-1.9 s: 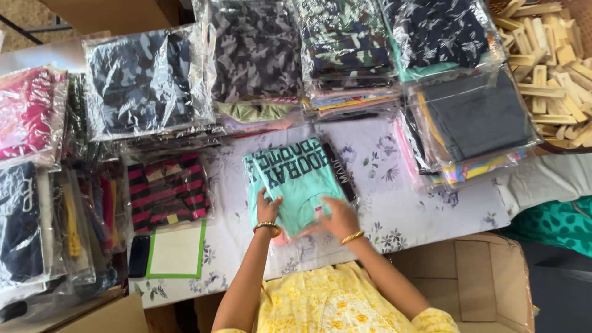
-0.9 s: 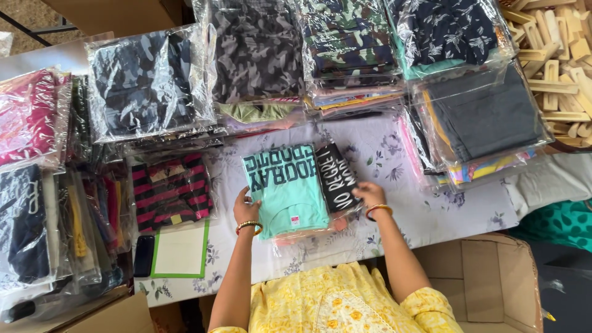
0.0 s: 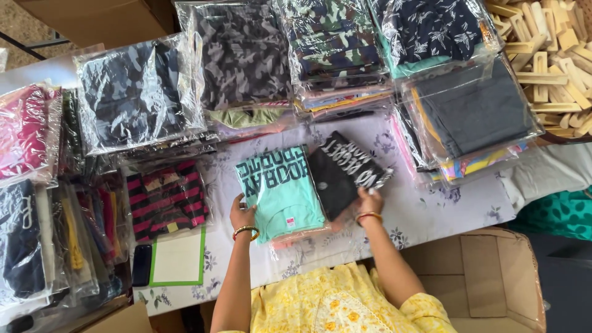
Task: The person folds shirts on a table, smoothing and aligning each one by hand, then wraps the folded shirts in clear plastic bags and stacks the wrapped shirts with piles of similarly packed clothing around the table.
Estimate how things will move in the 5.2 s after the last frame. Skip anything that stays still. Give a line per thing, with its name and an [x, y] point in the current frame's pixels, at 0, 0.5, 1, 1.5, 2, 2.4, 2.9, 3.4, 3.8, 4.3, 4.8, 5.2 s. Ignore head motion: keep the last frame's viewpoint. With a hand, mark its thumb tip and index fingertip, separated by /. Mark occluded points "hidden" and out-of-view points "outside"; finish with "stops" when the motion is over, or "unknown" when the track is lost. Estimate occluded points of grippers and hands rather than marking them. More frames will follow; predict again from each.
bagged black 'No Regrets' shirt: [347, 173] [363, 175] [350, 160] [283, 182] [280, 185] [280, 189] [281, 189] [279, 181] stops
left hand: [256, 207]/[243, 194] [257, 207]/[239, 194] [269, 194]/[280, 184] [253, 219]/[246, 205] [253, 221]/[242, 209] [250, 227]/[242, 220] [264, 249]/[259, 238] [264, 241]/[248, 225] [271, 238]/[256, 226] [271, 238]/[255, 228] [266, 237]/[250, 218] [265, 212]/[248, 204]
right hand: [356, 187]/[360, 188] [377, 190]/[394, 173] [368, 181]/[383, 147] [312, 189]/[321, 168] [307, 194]/[318, 169] [336, 207]/[339, 201] [338, 227]/[338, 214] [341, 218]/[343, 204] [343, 213]/[345, 205] [337, 216]/[348, 198] [340, 218]/[342, 204] [320, 194]/[329, 181]

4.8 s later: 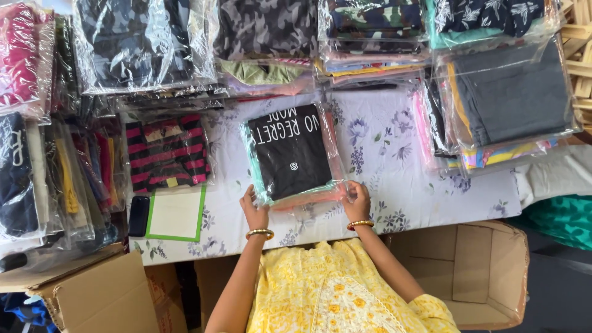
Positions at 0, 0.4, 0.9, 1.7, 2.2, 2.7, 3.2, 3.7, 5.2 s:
bagged black 'No Regrets' shirt: [291, 153] [290, 149] [300, 159] [302, 166] [300, 163] [299, 162] [300, 164] [206, 156] [144, 161]
left hand: [267, 204]/[253, 184] [269, 179]/[252, 169] [277, 188]/[254, 175] [278, 188]/[259, 187] [273, 186]/[263, 189] [272, 184]/[265, 180] [273, 187]/[266, 177] [180, 192]/[172, 178] [171, 187]/[148, 174]
right hand: [344, 194]/[349, 180] [327, 167]/[338, 155] [335, 179]/[352, 161] [332, 184]/[348, 171] [330, 181]/[347, 171] [331, 180]/[345, 171] [331, 184]/[337, 170] [246, 182]/[252, 154] [294, 169]/[296, 154]

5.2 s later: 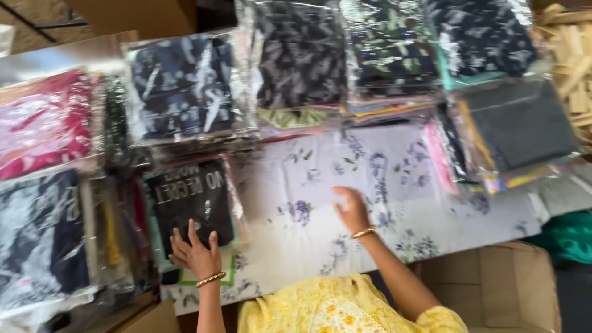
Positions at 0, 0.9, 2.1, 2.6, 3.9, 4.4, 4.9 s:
bagged pastel rainbow striped shirt: [518, 179] [518, 179] [487, 149] [482, 152] [346, 206] [342, 212] [343, 213]
stack of bagged dark grey garments: [516, 125] [524, 123] [528, 128] [528, 129] [501, 140] stops
left hand: [217, 232]/[194, 221] [434, 195]/[433, 182] [477, 157]/[474, 154] [470, 158]/[454, 153] [308, 218]/[310, 214] [317, 241]/[299, 240] [321, 234]/[307, 230]
right hand: [335, 205]/[336, 190] [504, 158]/[511, 141] [523, 160]/[530, 143] [513, 169]/[518, 149] [425, 191]/[435, 170] [367, 219]/[374, 209] [365, 213]/[361, 203]

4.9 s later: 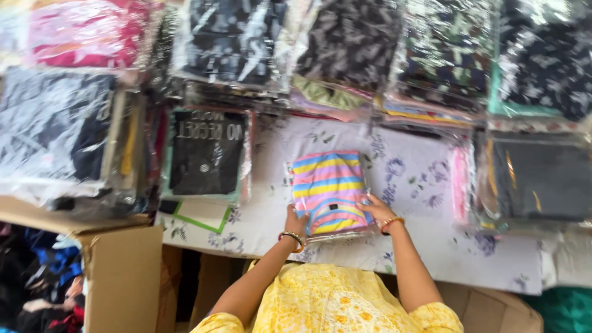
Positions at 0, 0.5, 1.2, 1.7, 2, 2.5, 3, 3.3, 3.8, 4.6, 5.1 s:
bagged pastel rainbow striped shirt: [329, 193] [232, 146] [179, 147] [183, 140] [182, 143] [186, 131] stops
stack of bagged dark grey garments: [541, 179] [541, 179] [541, 179] [541, 179] [541, 179] [541, 179] [541, 179] [541, 179] [520, 168] [510, 166] [440, 162]
left hand: [306, 212]/[295, 204] [211, 183]/[200, 159] [160, 193]/[147, 205] [165, 184]/[167, 188] [166, 186]/[174, 187] [165, 189]/[158, 196] [271, 174]/[264, 163] [364, 172]/[365, 167] [460, 167]/[437, 158] [454, 172]/[431, 161] [383, 168]/[384, 160]
right hand: [356, 205]/[356, 196] [278, 174]/[282, 158] [227, 175]/[247, 156] [215, 170]/[235, 153] [215, 166]/[237, 147] [301, 186]/[309, 170] [459, 226]/[462, 230] [492, 236]/[502, 237] [556, 220]/[565, 222] [536, 202]/[551, 206] [471, 201]/[476, 198]

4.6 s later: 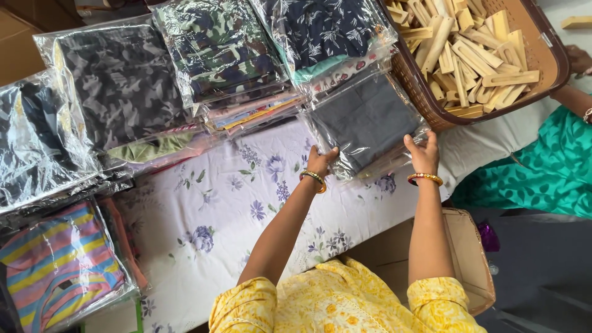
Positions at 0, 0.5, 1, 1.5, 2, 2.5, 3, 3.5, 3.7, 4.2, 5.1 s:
bagged pastel rainbow striped shirt: [63, 268] [63, 268] [63, 268] [63, 268] [63, 268] [63, 268] [63, 268] [75, 288] [78, 285] [84, 285] [123, 279]
stack of bagged dark grey garments: [365, 123] [309, 156] [231, 213] [226, 218] [219, 225] [220, 225] [228, 217] stops
left hand: [337, 148]/[319, 146] [279, 183]/[277, 174] [212, 241]/[205, 230] [210, 244]/[203, 236] [204, 246]/[172, 244] [201, 251]/[173, 253] [180, 271]/[167, 271] outside [69, 332]/outside [96, 326]/[99, 327] [118, 292]/[133, 283]
right hand: [407, 135]/[422, 129] [362, 166]/[367, 157] [371, 160]/[377, 155] [342, 172]/[360, 140] [364, 156]/[366, 127] [356, 162]/[356, 139] [251, 244]/[243, 228] [145, 274]/[158, 250] [130, 272]/[152, 249] [134, 282]/[143, 260] [167, 273]/[173, 244]

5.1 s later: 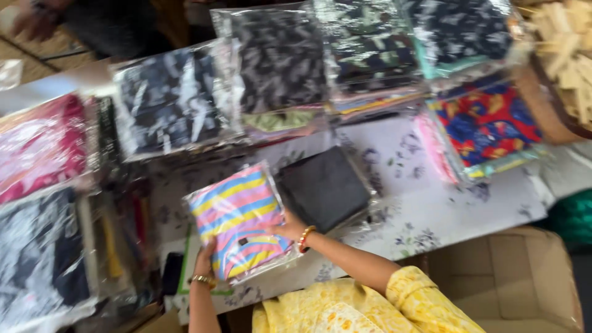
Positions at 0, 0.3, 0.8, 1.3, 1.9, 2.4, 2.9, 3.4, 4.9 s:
bagged pastel rainbow striped shirt: [240, 222] [253, 224] [445, 176] [517, 134] [534, 120] [534, 118] [534, 118] [534, 118] hidden
stack of bagged dark grey garments: [326, 188] [326, 188] [326, 188] [326, 188] [326, 188] [326, 188] [331, 187] [337, 197] [127, 235]
left hand: [213, 237]/[220, 233] [216, 247]/[226, 243] [365, 206]/[356, 194] [457, 146]/[428, 141] [466, 138]/[428, 138] [391, 165]/[369, 149] [309, 195]/[284, 195] [311, 200]/[311, 210] [89, 276]/[65, 274]
right hand: [266, 229]/[269, 206] [278, 231]/[280, 203] [453, 201]/[444, 181] [514, 150]/[525, 125] [544, 160]/[566, 149] [452, 177]/[456, 167] [362, 195]/[373, 181] [365, 207]/[362, 205] [194, 249]/[185, 217]

